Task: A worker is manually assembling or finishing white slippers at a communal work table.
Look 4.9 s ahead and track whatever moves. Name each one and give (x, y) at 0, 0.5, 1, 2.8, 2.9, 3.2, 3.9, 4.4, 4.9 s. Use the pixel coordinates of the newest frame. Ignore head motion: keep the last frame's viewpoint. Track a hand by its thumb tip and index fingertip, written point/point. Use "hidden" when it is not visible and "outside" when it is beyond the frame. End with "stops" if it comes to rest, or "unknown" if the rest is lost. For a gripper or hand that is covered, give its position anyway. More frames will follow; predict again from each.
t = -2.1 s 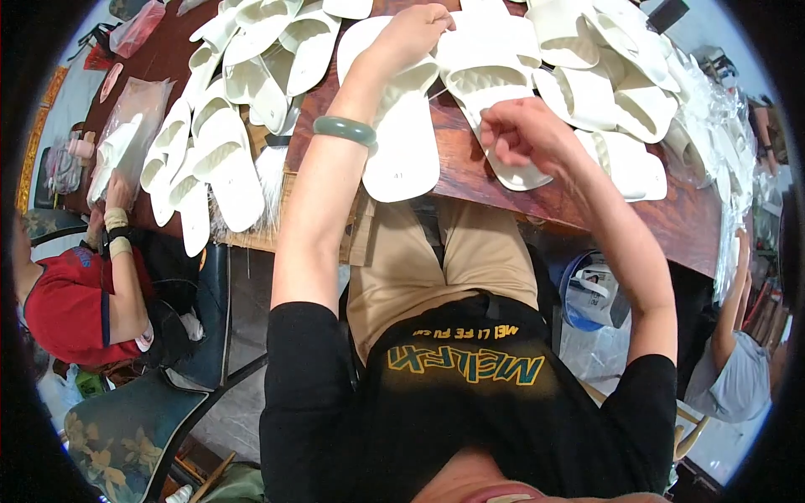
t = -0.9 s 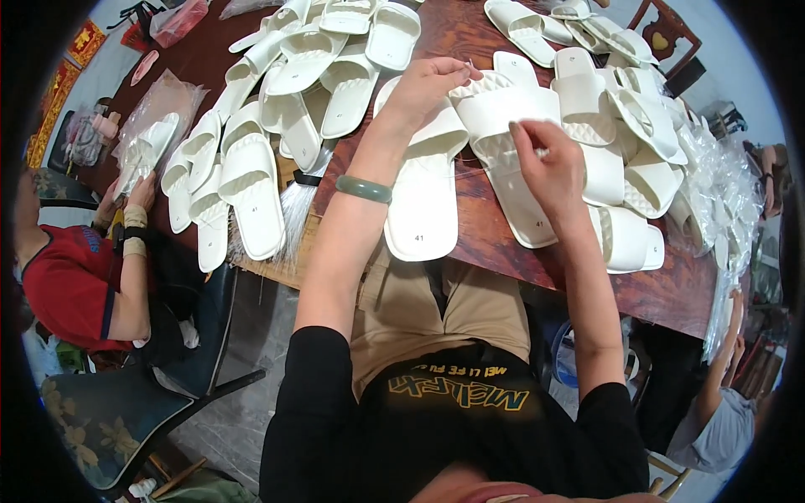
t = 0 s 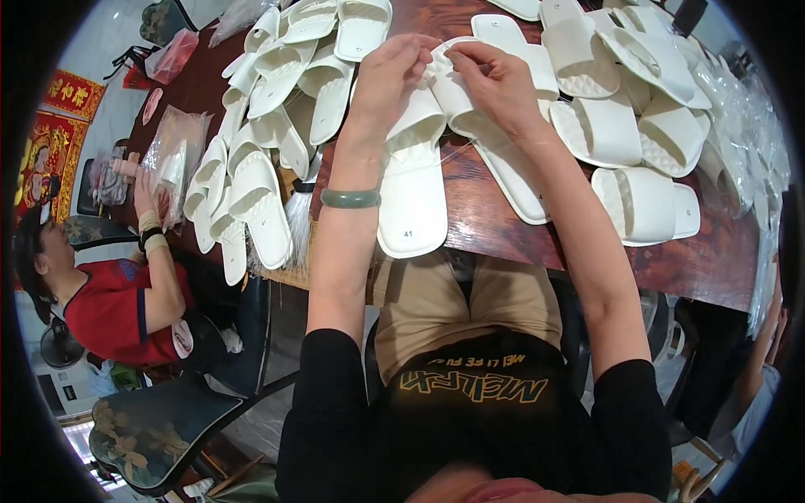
white slipper: (411, 170) (411, 170) (411, 170) (411, 170) (411, 170) (411, 170) (411, 170) (411, 170) (369, 151)
thin plastic loop tie: (440, 53) (443, 58) (441, 60) (442, 60) (444, 60) (440, 58) (433, 66) (419, 169) (419, 169)
left hand: (415, 44)/(431, 40) (416, 45)/(425, 46) (425, 52)/(431, 51) (432, 58)/(437, 58) (432, 57)/(437, 58) (431, 57)/(437, 59) (413, 41)/(415, 39) (187, 280)/(175, 238) (462, 179)/(391, 172)
right hand: (455, 56)/(449, 53) (452, 61)/(450, 57) (450, 63)/(450, 58) (453, 63)/(452, 59) (453, 64)/(454, 58) (452, 65)/(453, 58) (456, 60)/(460, 52) (470, 38)/(468, 36) (483, 36)/(474, 36)

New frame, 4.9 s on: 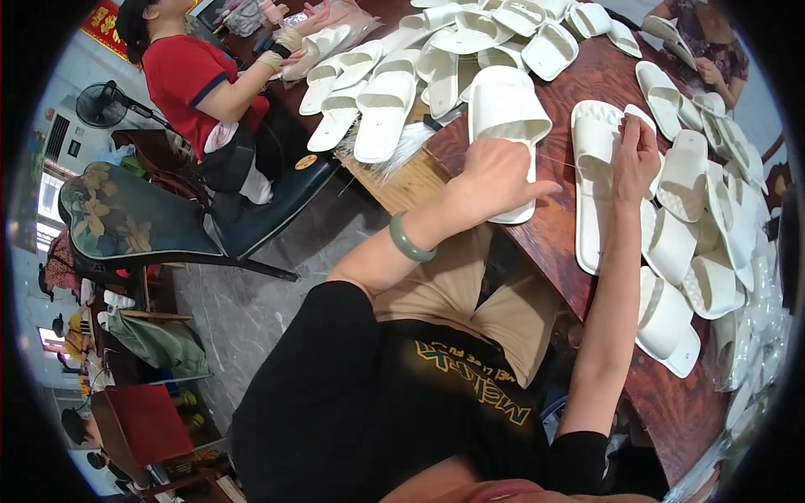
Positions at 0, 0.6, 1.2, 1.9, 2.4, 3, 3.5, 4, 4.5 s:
white slipper: (506, 132) (510, 131) (349, 67) (354, 92) stops
white slipper: (595, 182) (588, 173) (364, 89) (388, 101) stops
white slipper: hidden hidden hidden hidden hidden (718, 263) (610, 196) (586, 200) (547, 186)
white slipper: hidden hidden hidden hidden hidden (731, 155) (731, 155) (579, 98) (618, 175)
left hand: (558, 197)/(510, 158) (559, 137)/(549, 131) (353, 62)/(356, 50) (327, 76)/(322, 69) (416, 205)/(413, 213) (523, 184)/(523, 182) (542, 201)/(541, 198) (573, 223)/(577, 215) (521, 162)/(522, 148)
right hand: (633, 118)/(626, 114) (664, 136)/(654, 140) (626, 129)/(621, 129) (616, 133)/(610, 131) (603, 129)/(599, 130) (598, 366)/(604, 364) (662, 255)/(669, 236) (603, 121)/(615, 118) (581, 210)/(598, 207)

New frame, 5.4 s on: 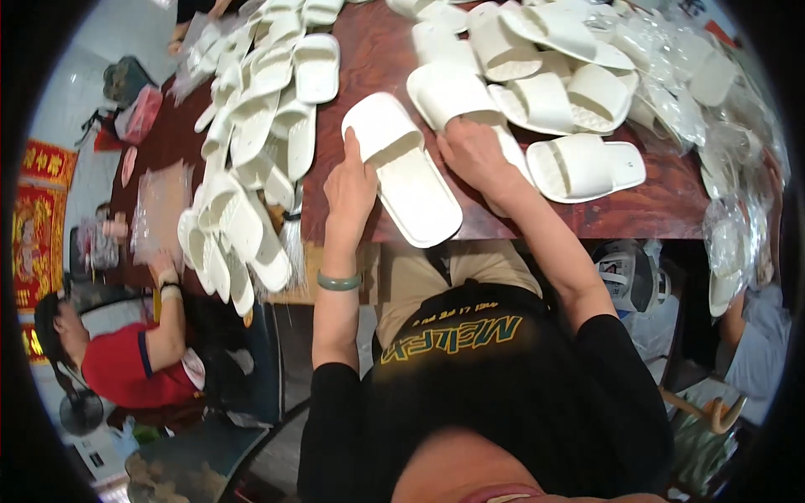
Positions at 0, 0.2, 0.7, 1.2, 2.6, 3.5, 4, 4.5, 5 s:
white slipper: (465, 116) (463, 127) (461, 142) (461, 142) (461, 142) (461, 142) (467, 142) (463, 137) (450, 150)
thin plastic loop tie: hidden hidden (392, 215) (417, 221) (397, 176) (436, 164) (442, 165) (427, 83) (417, 77)
left hand: (365, 163)/(345, 129) (365, 173)/(320, 151) (343, 213)/(365, 170) (424, 261)/(446, 264) (352, 154)/(350, 167) (411, 81)/(411, 87) (426, 90)/(423, 101) (424, 80)/(432, 87) (400, 67)/(411, 68)
right hand: (439, 136)/(452, 138) (439, 154)/(457, 146) (406, 222)/(403, 209) (407, 176)/(413, 177) (434, 182)/(429, 169) (480, 165)/(467, 157) (481, 178)/(489, 192) (458, 135)/(466, 139) (431, 84)/(433, 70)

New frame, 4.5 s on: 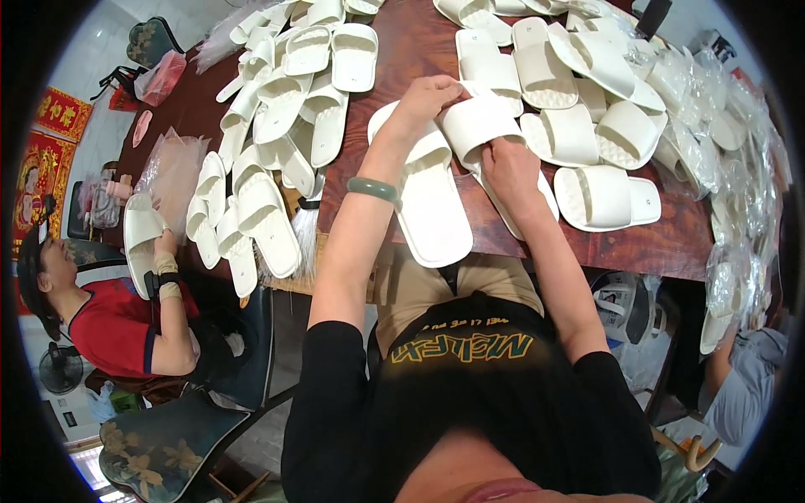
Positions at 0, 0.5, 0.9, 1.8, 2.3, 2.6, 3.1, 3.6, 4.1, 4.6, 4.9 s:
left hand: (463, 87)/(469, 96) (442, 70)/(453, 73) (444, 73)/(457, 73) (449, 80)/(452, 74) (454, 85)/(457, 78) (454, 91)/(456, 85) (456, 84)/(459, 85) (461, 88)/(464, 87) stops
right hand: (488, 147)/(494, 152) (473, 93)/(477, 80) (466, 84)/(462, 81) (467, 89)/(463, 85) unknown

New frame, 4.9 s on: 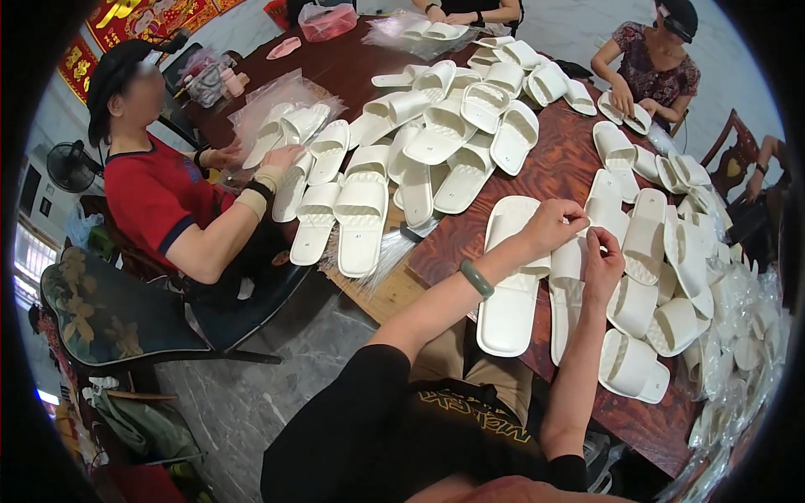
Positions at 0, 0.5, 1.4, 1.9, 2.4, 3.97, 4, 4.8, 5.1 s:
white slipper: (511, 279) (511, 279) (511, 279) (511, 279) (510, 266) (332, 184) stops
white slipper: (567, 289) (567, 289) (567, 289) (567, 289) (571, 288) (378, 184) stops
white slipper: (675, 326) (675, 326) (675, 326) (675, 326) (675, 326) (673, 313) (676, 313) (597, 291) (598, 284)
white slipper: (687, 258) (687, 258) (687, 258) (687, 258) (687, 258) (687, 258) (687, 258) (675, 285) (716, 224)
left hand: (585, 223)/(585, 223) (586, 226)/(586, 226) (502, 86)/(497, 88) (466, 322)/(463, 294) (557, 274)/(530, 267) (338, 215)/(335, 198) (347, 222)/(345, 204) (587, 279)/(569, 299) (586, 285)/(573, 296)
right hand: (591, 233)/(592, 230) (596, 232)/(594, 229) (586, 220)/(589, 217) (604, 228)/(605, 225) (613, 357)/(616, 348) (685, 289)/(692, 271) (692, 288)/(697, 271) (678, 287)/(673, 276) (745, 257)/(733, 246)

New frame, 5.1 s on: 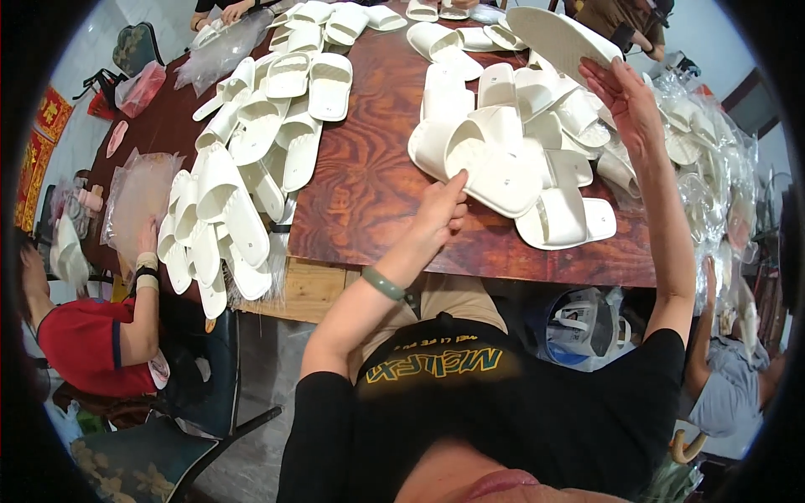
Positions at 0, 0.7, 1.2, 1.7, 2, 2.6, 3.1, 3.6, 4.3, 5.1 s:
white slipper: (478, 163) (400, 237) (386, 250) (371, 272) (371, 277) (374, 197) (369, 192) stops
white slipper: (498, 91) (498, 91) (434, 130) (389, 170) (396, 173) (444, 173) (438, 185) stops
white slipper: (562, 44) (565, 84) (560, 127) stops
thin plastic loop tie: hidden hidden hidden hidden hidden hidden (396, 239) (399, 256) (388, 222) (391, 201)
left hand: (464, 171)/(458, 188) (376, 231)/(381, 238) (367, 250)/(375, 251) (357, 273)/(365, 273) (357, 280)/(365, 277) (364, 201)/(365, 209) (339, 233)/(368, 205) (401, 276)/(414, 280) (374, 182)/(387, 181) (375, 182)/(388, 178)
right hand: (615, 58)/(598, 56) (595, 109)/(595, 107) (504, 152)/(470, 118) (402, 146)/(365, 151) (371, 167)/(360, 175) (450, 198)/(452, 174) (407, 244)/(403, 231) (388, 195)/(390, 194) (402, 256)/(377, 243) (397, 228)/(393, 218)

